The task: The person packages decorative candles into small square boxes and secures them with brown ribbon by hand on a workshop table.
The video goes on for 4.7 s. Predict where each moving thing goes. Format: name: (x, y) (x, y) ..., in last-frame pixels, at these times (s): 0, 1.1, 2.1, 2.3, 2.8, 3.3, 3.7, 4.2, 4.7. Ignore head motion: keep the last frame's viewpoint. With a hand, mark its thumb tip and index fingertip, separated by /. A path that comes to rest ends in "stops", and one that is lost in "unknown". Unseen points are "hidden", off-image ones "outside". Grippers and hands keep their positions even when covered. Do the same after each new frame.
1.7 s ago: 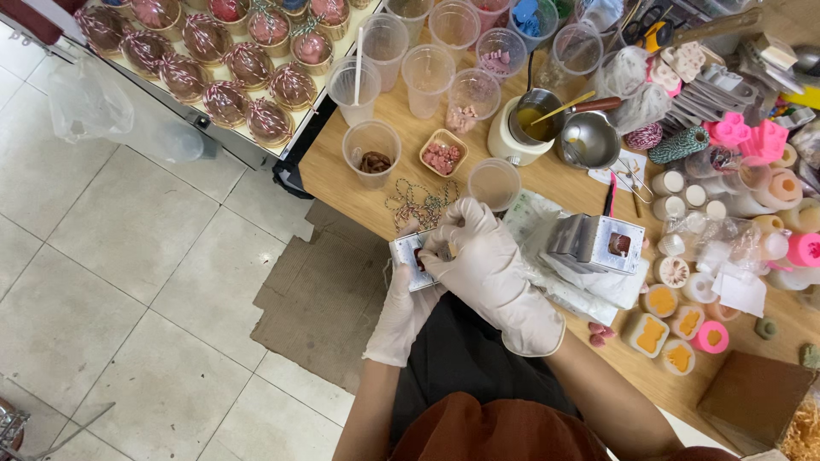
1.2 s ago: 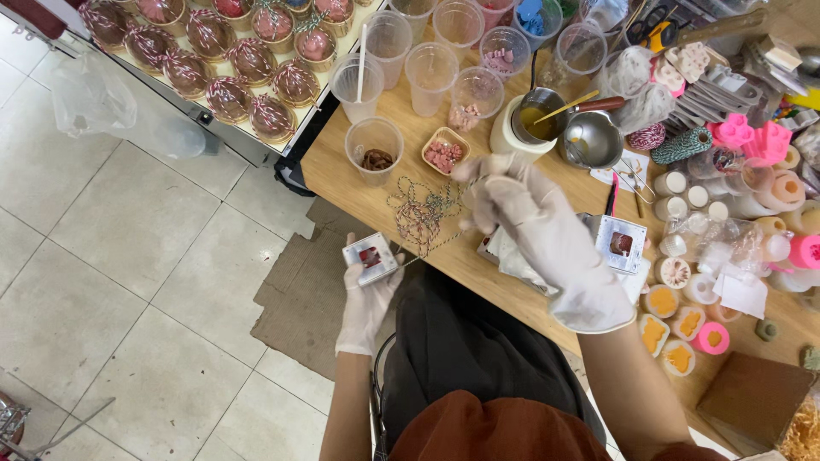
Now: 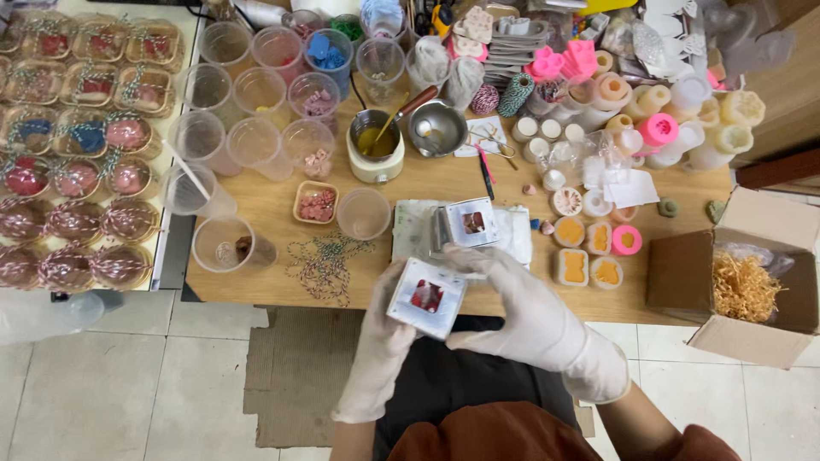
small square box with red candle: (427, 297) (503, 237) (504, 226) stops
clear plastic cup of brown ribbons: (231, 246) (231, 246) (231, 246) (231, 246) (258, 257) (303, 277) (298, 271) (261, 272) (219, 253)
brown ribbon: hidden hidden hidden hidden hidden hidden hidden (235, 277) (222, 251)
left hand: (415, 322)/(401, 263) (497, 251)/(421, 203) (256, 301)/(161, 310) (273, 276)/(158, 272) (276, 260)/(194, 253) (318, 287)/(258, 260) (325, 283)/(253, 257) (292, 273)/(226, 263) (250, 255)/(174, 252)
right hand: (446, 352)/(443, 258) (504, 270)/(513, 208) (512, 251)/(514, 198) (510, 254)/(514, 200) (396, 263)/(385, 247) (299, 285)/(294, 273) (294, 267)/(292, 255) (254, 266)/(251, 247) (210, 242)/(216, 233)

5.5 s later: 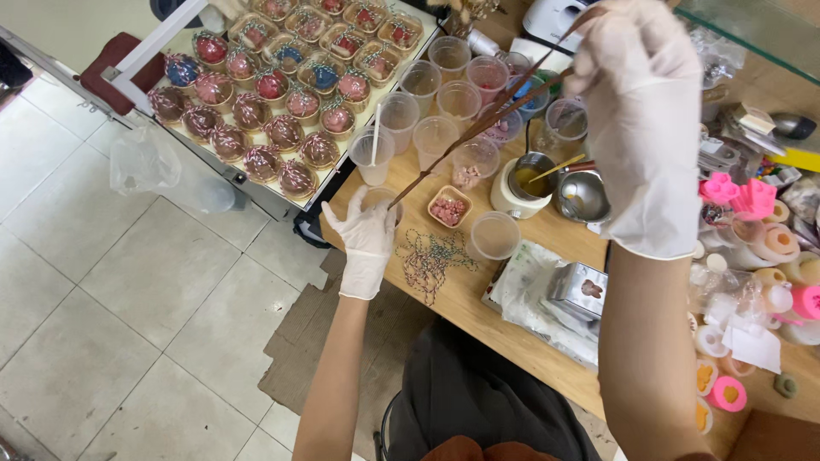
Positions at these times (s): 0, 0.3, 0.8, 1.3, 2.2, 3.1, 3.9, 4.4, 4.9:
brown ribbon: (480, 125) (551, 126) (671, 151) (778, 220) (701, 225) (730, 297) (707, 273) (692, 293) (616, 290)
left hand: (392, 213)/(390, 208) (390, 214)/(388, 205) (390, 206)/(387, 196) (391, 189)/(386, 185) (442, 221)/(432, 250) (631, 282)/(658, 305) (602, 312)/(601, 334) (536, 299)/(524, 320) (405, 272)/(400, 299)
right hand: (606, 31)/(600, 44) outside/(798, 46) outside outside outside outside outside outside outside

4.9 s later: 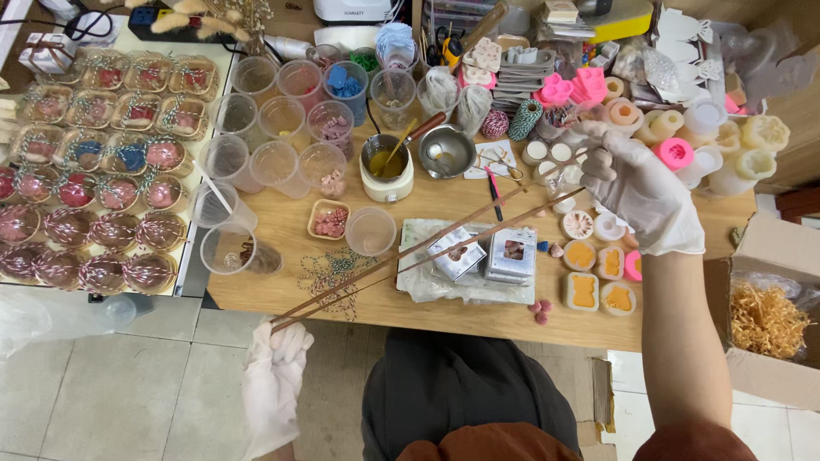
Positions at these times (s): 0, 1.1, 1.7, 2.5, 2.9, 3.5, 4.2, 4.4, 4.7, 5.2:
small square box with brown bear candle: (456, 252) (456, 252) (456, 252) (456, 252) (456, 252) (456, 252) (457, 245) (458, 246) (451, 264) (439, 323)
brown ribbon: (448, 237) (448, 308) (467, 287) (462, 254) (459, 257) (464, 253) (459, 251) (460, 252) (453, 266) (433, 327)
left hand: (263, 320)/(271, 347) (365, 311)/(355, 305) (462, 280)/(461, 261) (452, 233)/(440, 231) (453, 240)/(447, 223) (444, 243)/(450, 214) (451, 234)/(465, 214) (450, 236)/(461, 222) (442, 259)/(447, 241) (415, 287)/(423, 243)
right hand: (619, 136)/(600, 129) (481, 297)/(480, 296) (485, 289)/(479, 292) (482, 279)/(482, 281) (484, 276)/(489, 285) (489, 268)/(486, 282) (466, 272)/(463, 288) (465, 263)/(462, 282) (468, 278)/(464, 292) (465, 329)/(458, 332)

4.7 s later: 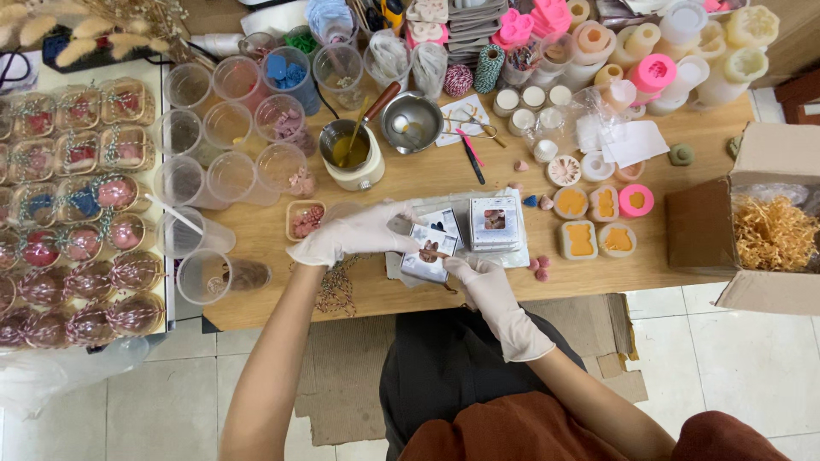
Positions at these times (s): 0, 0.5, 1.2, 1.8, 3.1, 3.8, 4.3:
small square box with brown bear candle: (429, 252) (427, 318) (444, 291) (445, 296) (459, 329) (466, 334) (455, 341)
small square box with dark blue bear candle: (441, 222) hidden hidden hidden (372, 304) (440, 232) (435, 230)
brown ribbon: (432, 254) (422, 322) (440, 292) (436, 300) (450, 330) (456, 334) (449, 342)
left hand: (417, 251)/(421, 228) (386, 298)/(389, 245) (406, 310)/(399, 308) (417, 327)/(395, 307) (355, 278)/(372, 307) (436, 227)/(413, 196) (429, 226)/(420, 207)
right hand: (450, 262)/(449, 276) (454, 318)/(449, 320) (468, 290)/(480, 304) (466, 296)/(469, 308) (485, 328)/(477, 332) (488, 333)/(485, 344) (479, 339)/(476, 351)

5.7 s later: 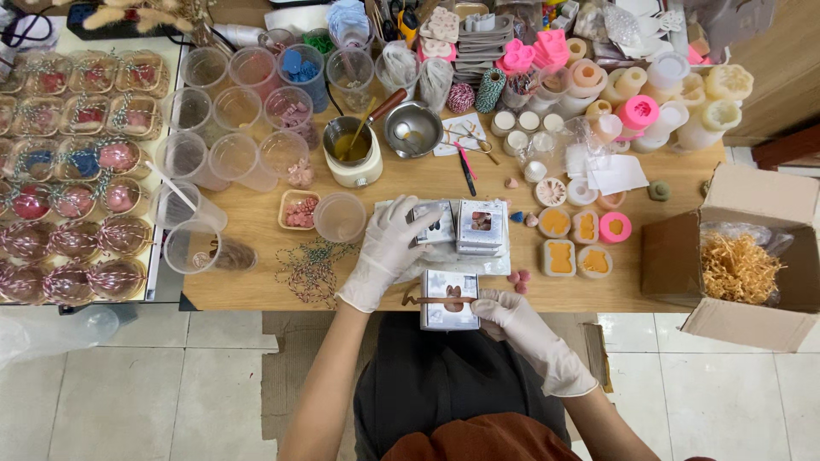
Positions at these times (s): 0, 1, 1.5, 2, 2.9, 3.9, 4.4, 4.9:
small square box with brown bear candle: (451, 301) (424, 339) (412, 324) (364, 267) (340, 267) (351, 289) (353, 302) (374, 299)
brown ribbon: (443, 301) (427, 333) (412, 312) (383, 280) (353, 276) (357, 279) (361, 289) (380, 293)
left hand: (424, 253)/(439, 212) (421, 350)/(440, 318) (404, 326)/(411, 299) (368, 262)/(365, 246) (346, 261)/(348, 246) (355, 282)/(358, 274) (360, 294)/(359, 277) (366, 293)/(369, 299)
right hand: (477, 304)/(476, 312) (453, 327)/(451, 326) (444, 291)/(441, 280) (408, 297)/(404, 303) (419, 289)/(414, 275) (386, 300)/(377, 309) (390, 283)/(385, 287) (394, 292)/(389, 275)

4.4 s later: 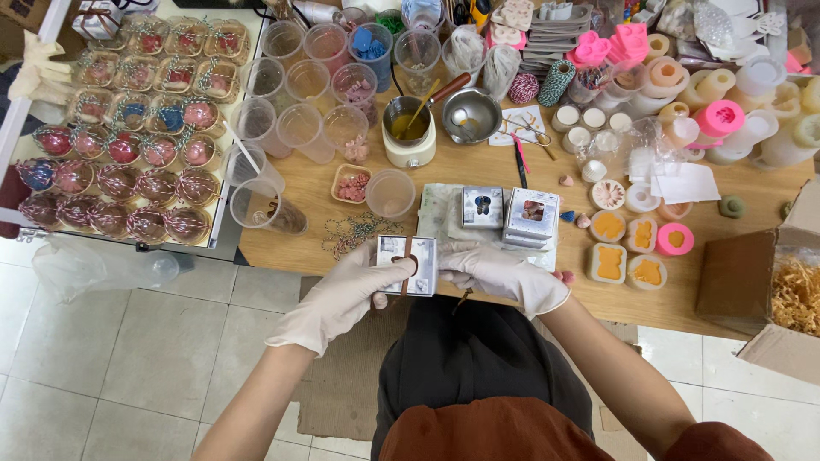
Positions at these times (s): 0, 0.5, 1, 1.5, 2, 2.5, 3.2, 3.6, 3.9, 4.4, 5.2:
small square box with brown bear candle: (406, 265) (423, 269) (434, 277) (472, 227) (539, 204) stops
brown ribbon: (407, 262) (425, 269) (438, 276) (473, 228) (536, 204) (535, 209) (542, 204) (554, 204) (578, 193) (569, 176) (572, 165)
left hand: (408, 264)/(408, 250) (414, 265)/(413, 274) (421, 265)/(430, 250) (457, 212)/(467, 203) (527, 186)/(528, 181) (530, 190)/(530, 184) (466, 163)/(452, 176) (556, 140)/(568, 148) (598, 200)/(614, 137) (563, 134)/(570, 127) (580, 193)/(586, 177)
right hand: (435, 262)/(429, 266) (439, 271)/(433, 255) (450, 278)/(457, 256) (481, 226)/(485, 229) (554, 209)/(570, 203) (587, 209)/(583, 197) (644, 204)/(644, 193) (631, 192)/(630, 174) (641, 152)/(633, 130) (631, 133)/(621, 114) (630, 166)/(613, 153)

